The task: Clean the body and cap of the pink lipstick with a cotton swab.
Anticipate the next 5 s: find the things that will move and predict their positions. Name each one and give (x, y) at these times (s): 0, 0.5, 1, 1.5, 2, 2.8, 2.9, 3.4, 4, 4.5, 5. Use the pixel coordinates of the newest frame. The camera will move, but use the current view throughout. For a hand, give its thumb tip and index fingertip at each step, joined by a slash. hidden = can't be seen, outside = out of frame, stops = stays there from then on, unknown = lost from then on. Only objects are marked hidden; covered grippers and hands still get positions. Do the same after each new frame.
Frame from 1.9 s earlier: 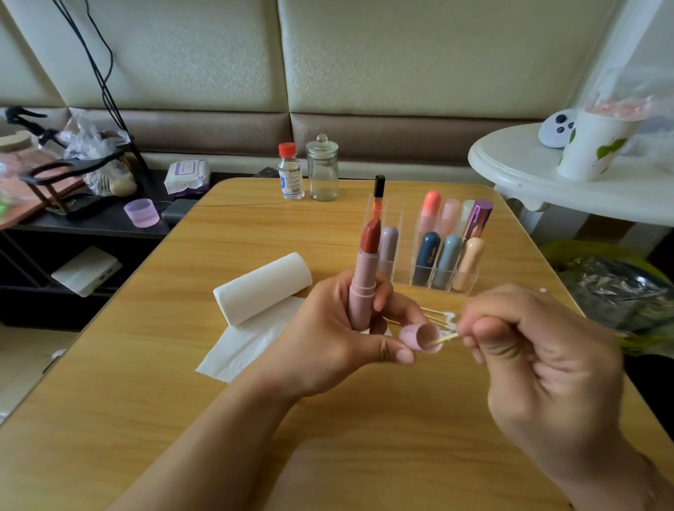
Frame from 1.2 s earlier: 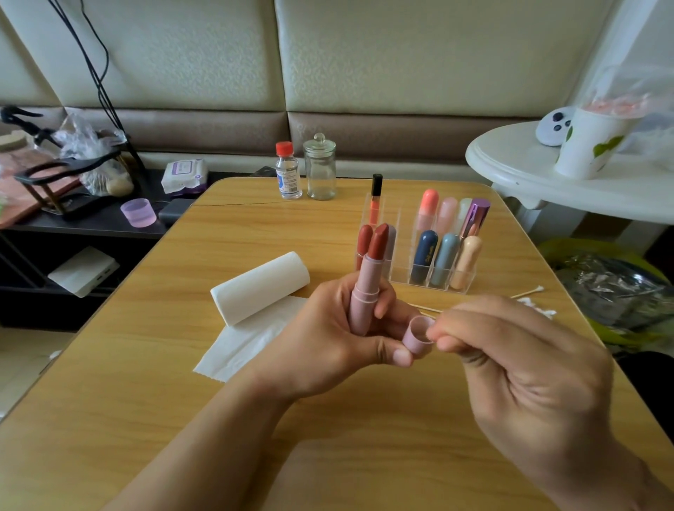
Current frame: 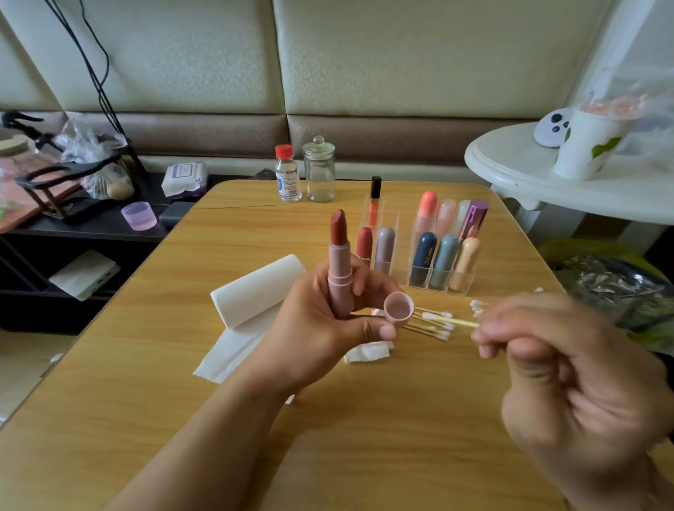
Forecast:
pink lipstick: (340, 269) (343, 269) (348, 267) (349, 271) (338, 265) (340, 266) (335, 266) (320, 255) (258, 235) (222, 226) (235, 231)
pink lipstick cap: (398, 307) (390, 314) (389, 309) (403, 324) (403, 304) (394, 309) (390, 309) (375, 296) (320, 242) (286, 229) (297, 238)
wooden cotton swab: (459, 322) (433, 336) (426, 333) (440, 346) (438, 304) (426, 313) (419, 318) (418, 315) (423, 314) hidden hidden
small folded white tissue: (369, 351) (369, 351) (369, 351) (369, 351) (369, 351) (369, 351) (369, 351) (369, 351) (369, 351) (369, 351) (329, 361)
left hand: (391, 331)/(352, 291) (412, 332)/(389, 284) (410, 340)/(390, 293) (402, 344)/(371, 293) (394, 319)/(359, 290) (386, 316)/(363, 293) (380, 314)/(350, 293) (369, 302)/(342, 280) (322, 252)/(300, 256) (293, 235)/(277, 236) (305, 239)/(288, 238)
right hand: (523, 320)/(482, 332) (480, 341)/(453, 327) (468, 341)/(444, 331) (479, 348)/(453, 348) (449, 297)/(446, 291) (425, 316)/(422, 335) (412, 330)/(414, 352) (425, 324)/(423, 341) (428, 324)/(429, 322) (378, 356)/(349, 338) (351, 350)/(347, 326)

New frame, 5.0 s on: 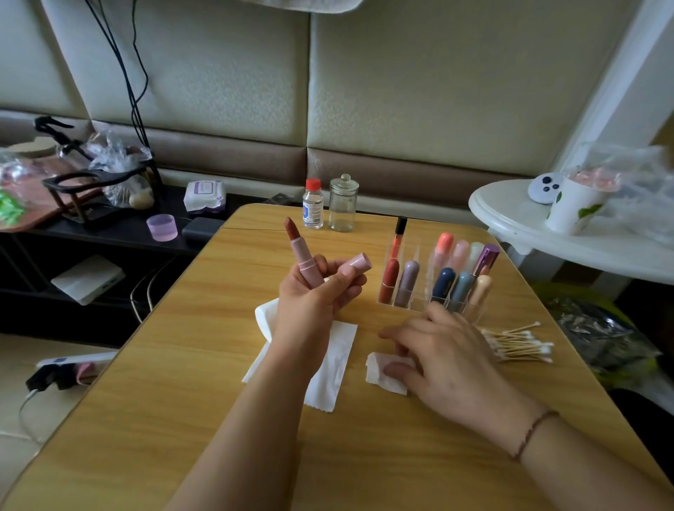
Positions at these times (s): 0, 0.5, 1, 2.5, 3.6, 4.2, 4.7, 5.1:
pink lipstick: (303, 256) (341, 263) (361, 271) (390, 293) (385, 287) (392, 295) (350, 268) (354, 271)
pink lipstick cap: (355, 267) (394, 285) (416, 299) (437, 331) (435, 326) (436, 334) (400, 294) (404, 297)
small folded white tissue: (386, 372) (458, 326) (502, 310) (473, 337) (468, 332) (465, 340) (463, 332) (415, 374)
left hand: (356, 268)/(354, 267) (390, 291)/(365, 281) (409, 305)/(390, 294) (431, 333)/(407, 319) (426, 326)/(405, 310) (428, 346)/(409, 313) (401, 305)/(385, 289) (400, 308)/(379, 290)
right hand: (382, 368)/(378, 346) (438, 325)/(431, 315) (472, 314)/(455, 295) (456, 340)/(465, 330) (457, 349)/(468, 328) (457, 332)/(469, 357) (477, 332)/(481, 364) (426, 376)/(445, 386)

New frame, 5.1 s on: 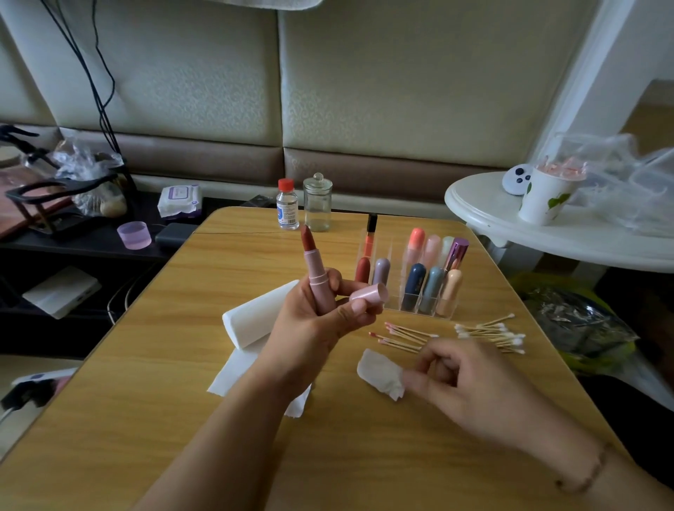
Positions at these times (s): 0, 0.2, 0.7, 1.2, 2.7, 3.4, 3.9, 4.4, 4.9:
pink lipstick: (317, 272) (326, 276) (335, 274) (366, 285) (363, 284) (372, 301) (385, 318) (396, 291) (394, 290)
pink lipstick cap: (369, 296) (380, 300) (449, 280) (427, 302) (433, 306) (424, 296) (416, 304) (425, 283) (400, 271)
left hand: (364, 308)/(344, 290) (373, 312)/(355, 297) (333, 259)/(379, 290) (354, 276)/(386, 273) (366, 289)/(373, 274) (393, 322)/(378, 297) (396, 326)/(395, 281) (409, 335)/(386, 271) (395, 329)/(392, 306)
right hand: (394, 376)/(415, 384) (404, 332)/(400, 284) (434, 284)/(407, 296) (379, 307)/(392, 318) (388, 306)/(390, 313) (419, 304)/(416, 287) (416, 306)/(419, 290) (414, 293)/(430, 271) (390, 269)/(397, 253)

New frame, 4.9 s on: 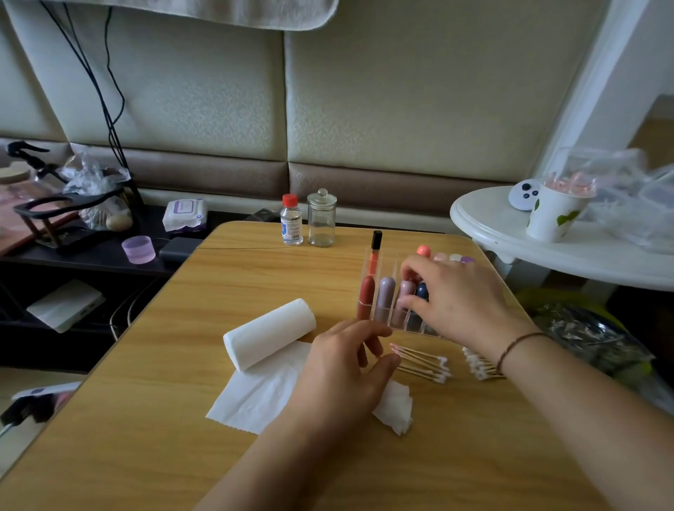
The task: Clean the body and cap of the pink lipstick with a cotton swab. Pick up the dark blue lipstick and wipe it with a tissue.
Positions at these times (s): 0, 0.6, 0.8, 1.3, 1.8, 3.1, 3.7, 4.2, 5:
dark blue lipstick: (415, 319) (421, 296) (401, 325) (393, 332) (354, 300) (338, 293) (375, 307) (368, 315) (369, 322)
dark blue lipstick cap: (421, 292) (436, 273) (417, 303) (415, 307) (420, 356) (347, 366) (349, 371) stops
left hand: (400, 353)/(397, 328) (396, 339)/(391, 310) (401, 327)/(401, 316) (397, 332)/(406, 357) (355, 302)/(374, 310) (340, 297)/(368, 299) (364, 302)/(370, 283) (368, 313)/(377, 298) (370, 313)/(379, 303)
right hand: (395, 289)/(402, 272) (426, 276)/(427, 244) (407, 314)/(408, 277) (414, 301)/(395, 304) (399, 373)/(403, 337) (351, 369)/(356, 336) (385, 339)/(374, 317) (385, 345)/(370, 328) (370, 344)/(380, 331)

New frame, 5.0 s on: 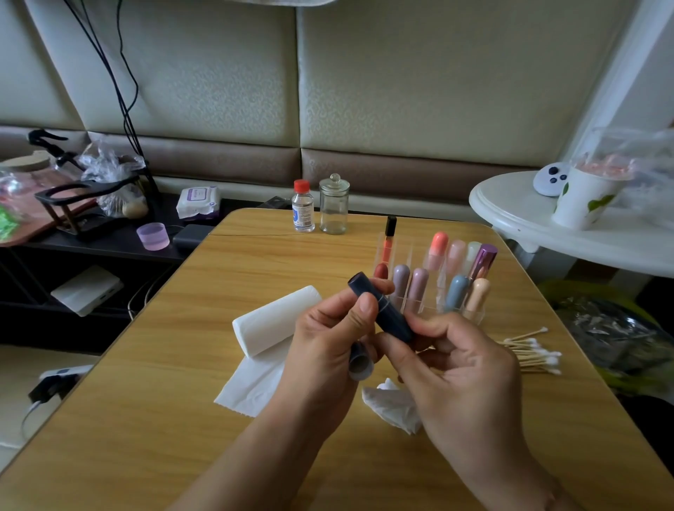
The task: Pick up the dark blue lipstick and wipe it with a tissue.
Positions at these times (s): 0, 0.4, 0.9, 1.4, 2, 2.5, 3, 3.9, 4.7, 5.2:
small folded white tissue: (391, 406) (391, 406) (391, 406) (391, 406) (394, 402) (427, 300) (436, 312) (423, 318) (438, 322) (437, 325)
dark blue lipstick: (381, 309) (382, 313) (379, 308) (396, 303) (367, 289) (414, 322) (412, 316) (412, 317) (425, 324) (423, 319)
dark blue lipstick cap: (359, 362) (354, 364) (356, 361) (372, 384) (355, 365) (391, 398) (393, 402) hidden (384, 395) (381, 396)
left hand: (382, 299)/(392, 290) (384, 302)/(401, 296) (381, 299)/(393, 292) (414, 322)/(423, 306) (375, 297)/(394, 312) (426, 330)/(435, 360) (412, 324)/(426, 354) (418, 331)/(423, 358) (433, 335)/(434, 346) (425, 339)/(427, 361)
right hand: (382, 332)/(393, 319) (393, 341)/(383, 342) (378, 332)/(371, 339) (414, 298)/(386, 338) (381, 372)/(395, 375) (424, 300)/(424, 293) (430, 302)/(422, 303) (425, 304)/(426, 303) (430, 296)/(409, 313) (442, 306)/(410, 326)

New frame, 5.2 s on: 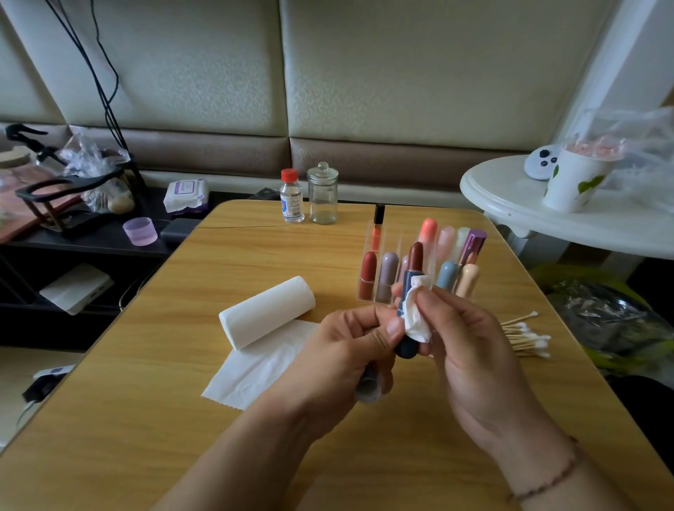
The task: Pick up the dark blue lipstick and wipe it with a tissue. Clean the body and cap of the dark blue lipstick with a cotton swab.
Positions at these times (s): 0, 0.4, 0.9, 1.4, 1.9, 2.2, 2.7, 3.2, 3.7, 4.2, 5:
small folded white tissue: (417, 310) (423, 306) (423, 307) (439, 292) (398, 311) (394, 303) (390, 301) (408, 321) (414, 345) (413, 350) (410, 355)
dark blue lipstick: (409, 306) (413, 308) (413, 309) (373, 281) (383, 289) (374, 286) (375, 290) (391, 299) (406, 317) stops
dark blue lipstick cap: (368, 385) (362, 382) (364, 384) (340, 360) (345, 368) (340, 364) (335, 363) (347, 375) (355, 387) (361, 389) (369, 406)
wooden cotton swab: (519, 318) (519, 318) (519, 318) (519, 318) (519, 318) (519, 318) (514, 321) (500, 265) (434, 304) (452, 317) (438, 323)
left hand: (411, 325)/(413, 348) (405, 318)/(418, 336) (406, 318)/(422, 338) (384, 297)/(401, 304) (385, 311)/(402, 317) (374, 307)/(386, 314) (384, 311)/(390, 315) (391, 319)/(407, 327) (405, 331)/(413, 340) (416, 336)/(411, 345) (404, 319)/(416, 354)
right hand: (427, 291)/(395, 313) (427, 289)/(397, 298) (425, 291)/(397, 300) (442, 285)/(423, 281) (397, 300)/(392, 293) (420, 294)/(418, 276) (520, 325)/(513, 314) (517, 266)/(501, 282) (439, 306)/(435, 328) (434, 308)/(430, 328) (425, 314)/(421, 333)

